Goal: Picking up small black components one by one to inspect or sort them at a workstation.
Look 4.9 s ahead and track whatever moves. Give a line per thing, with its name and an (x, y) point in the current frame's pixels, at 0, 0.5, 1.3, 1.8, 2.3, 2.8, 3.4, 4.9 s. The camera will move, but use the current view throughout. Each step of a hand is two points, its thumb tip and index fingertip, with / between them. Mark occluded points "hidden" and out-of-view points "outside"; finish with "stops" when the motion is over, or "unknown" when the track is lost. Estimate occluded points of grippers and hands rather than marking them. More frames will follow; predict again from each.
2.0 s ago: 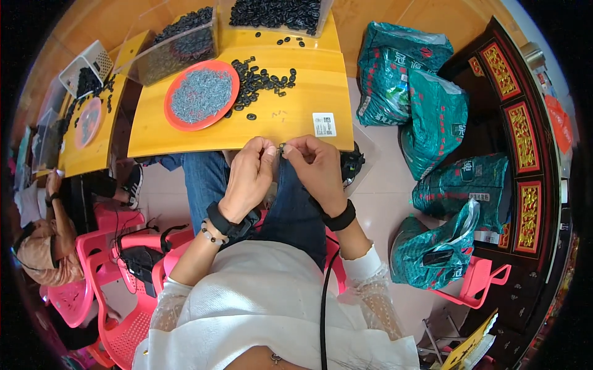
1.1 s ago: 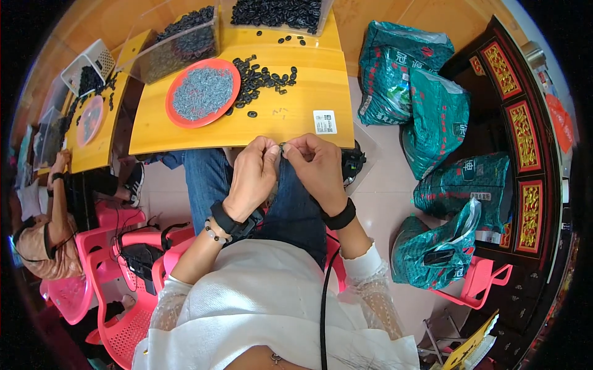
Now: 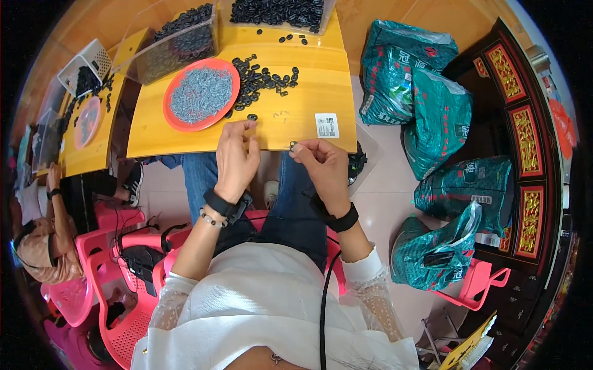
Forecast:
small black plastic insert: (293, 145) (298, 145) (296, 147) (297, 149) (289, 157) (286, 160) (289, 161) (285, 169)
black oval plastic shell: (252, 117) (251, 118) (275, 152) (275, 156) (269, 163) (273, 168) (273, 171) (277, 177)
left hand: (256, 138)/(252, 127) (256, 121)/(245, 114) (277, 160)/(274, 141) (272, 158)/(275, 143) (273, 174)/(271, 152) (279, 179)/(274, 155) (279, 184)/(274, 160) (281, 187)/(279, 164)
right hand: (298, 149)/(296, 147) (303, 149)/(301, 147) (301, 152)/(299, 149) (303, 152)/(299, 149) (296, 161)/(294, 160) (293, 165)/(292, 163) (294, 167)/(294, 165) (292, 171)/(293, 169)

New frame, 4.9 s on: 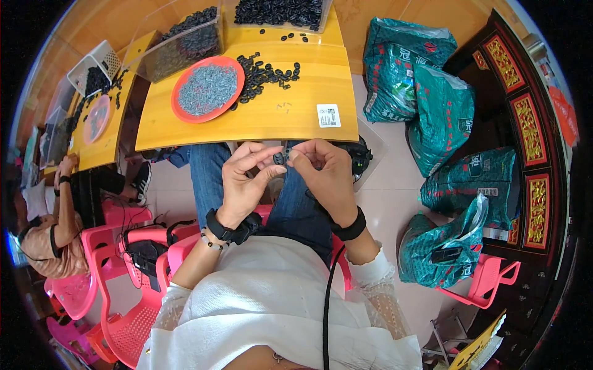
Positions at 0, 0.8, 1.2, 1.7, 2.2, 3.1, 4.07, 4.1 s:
small black plastic insert: (287, 154) (288, 163) (292, 169) (292, 172) (288, 161) hidden hidden hidden
black oval plastic shell: (279, 159) (284, 165) (287, 171) (287, 172) (283, 161) (247, 119) hidden hidden
left hand: (283, 172)/(281, 149) (287, 179)/(286, 154) (286, 183)/(290, 161) (288, 182)/(291, 164) (283, 173)/(284, 153) (246, 137)/(241, 115) (239, 128)/(246, 120) (242, 129)/(249, 121)
right hand: (294, 155)/(295, 154) (296, 159)/(289, 160) (300, 165)/(282, 168) (300, 167)/(284, 173) (300, 153)/(281, 164) (247, 112)/(247, 119) (231, 74)/(230, 81) (247, 82)/(245, 89)

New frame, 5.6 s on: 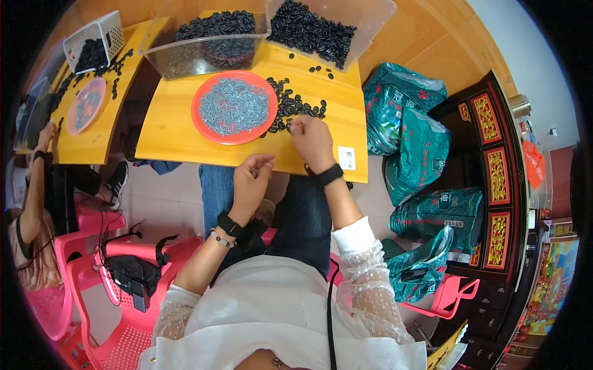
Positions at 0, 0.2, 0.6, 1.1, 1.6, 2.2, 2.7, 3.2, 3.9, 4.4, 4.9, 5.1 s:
black oval plastic shell: (289, 127) (294, 136) (302, 160) (304, 170) (306, 177) (306, 178) (307, 179) (307, 179) (329, 148) hidden hidden hidden
left hand: (271, 164)/(274, 158) (268, 154)/(271, 146) (294, 160)/(298, 159) (295, 164)/(305, 175) (300, 166)/(307, 179) (300, 170)/(306, 181) (302, 171)/(309, 183) (300, 170)/(309, 176) (291, 169)/(298, 167) (289, 168)/(294, 168) (289, 170)/(294, 171) (293, 167)/(293, 165)
right hand: (296, 129)/(295, 127) (297, 137)/(295, 135) (307, 165)/(305, 158) (306, 178)/(311, 162) (316, 184)/(315, 168) (317, 183)/(313, 174) (316, 181)/(313, 175) (320, 181)/(311, 175) (333, 150)/(334, 149) (323, 132)/(322, 129) (314, 125)/(317, 123) (316, 124)/(319, 123)

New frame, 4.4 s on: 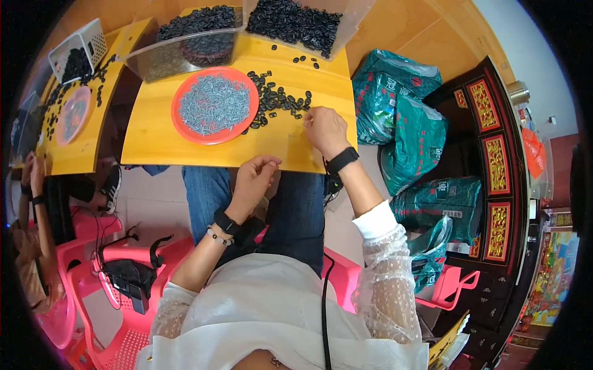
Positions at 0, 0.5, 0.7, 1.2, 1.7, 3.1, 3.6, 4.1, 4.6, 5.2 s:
small black plastic insert: hidden hidden (298, 116) (329, 151) (323, 170) (315, 171) (314, 173) (311, 175) (311, 172) (327, 167)
left hand: (274, 164)/(280, 163) (274, 166)/(280, 167) (278, 163)/(279, 160) (297, 150)/(295, 141) (296, 144)/(294, 143) (303, 167)/(298, 176) (304, 169)/(298, 176) (306, 171)/(301, 176) (304, 167)/(300, 176) (297, 163)/(298, 160)
right hand: (310, 124)/(309, 121) (300, 117)/(303, 116) (302, 117)/(306, 115) (331, 154)/(327, 148) (325, 173)/(320, 167) (319, 175)/(319, 171) (319, 176)/(319, 172) (316, 178)/(316, 176) (315, 177)/(313, 174) (333, 171)/(329, 168)

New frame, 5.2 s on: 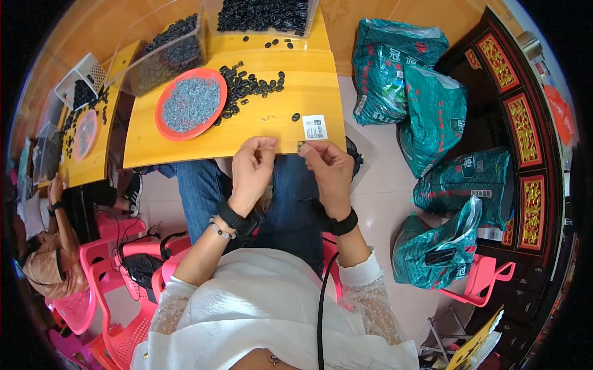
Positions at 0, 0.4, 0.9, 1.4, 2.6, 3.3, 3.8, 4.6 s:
black oval plastic shell: (296, 117) (296, 115) (279, 135) (252, 160) (259, 171) (262, 179) (269, 190) (271, 197)
small black plastic insert: (301, 145) (318, 143) (316, 146) (282, 160) (271, 167) (269, 176) (275, 190) (278, 196)
left hand: (271, 146)/(274, 143) (295, 126)/(296, 111) (280, 145)/(278, 129) (248, 166)/(254, 151) (259, 180)/(258, 162) (262, 187)/(263, 169) (269, 200)/(268, 180) (271, 204)/(269, 187)
right hand: (306, 149)/(305, 146) (323, 148)/(321, 144) (320, 150)/(319, 146) (290, 163)/(287, 158) (278, 172)/(276, 167) (276, 180)/(269, 171) (282, 191)/(263, 184) (286, 196)/(265, 189)

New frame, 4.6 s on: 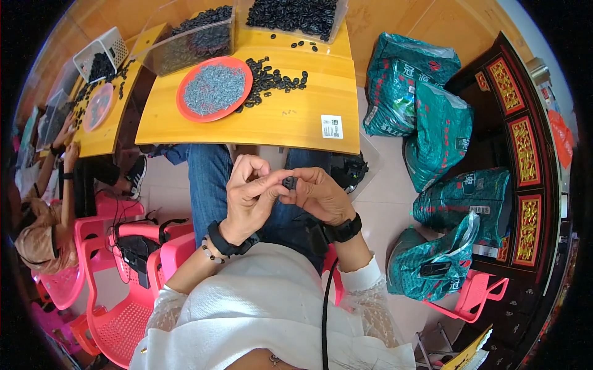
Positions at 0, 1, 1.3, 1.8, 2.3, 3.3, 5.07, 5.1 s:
black oval plastic shell: (289, 183) (279, 162) (269, 154) (238, 53) hidden hidden hidden hidden
left hand: (287, 190)/(288, 173) (277, 171)/(277, 153) (270, 164)/(269, 145) (240, 141)/(244, 130) (235, 140)/(243, 133) (272, 151)/(277, 148) (263, 164)/(268, 163) (262, 164)/(268, 162)
right hand: (303, 184)/(282, 176) (303, 155)/(291, 158) (275, 155)/(272, 151) (246, 45)/(237, 51) (225, 7)/(218, 15) (303, 120)/(306, 120) (280, 94)/(283, 92) (281, 94)/(283, 92)

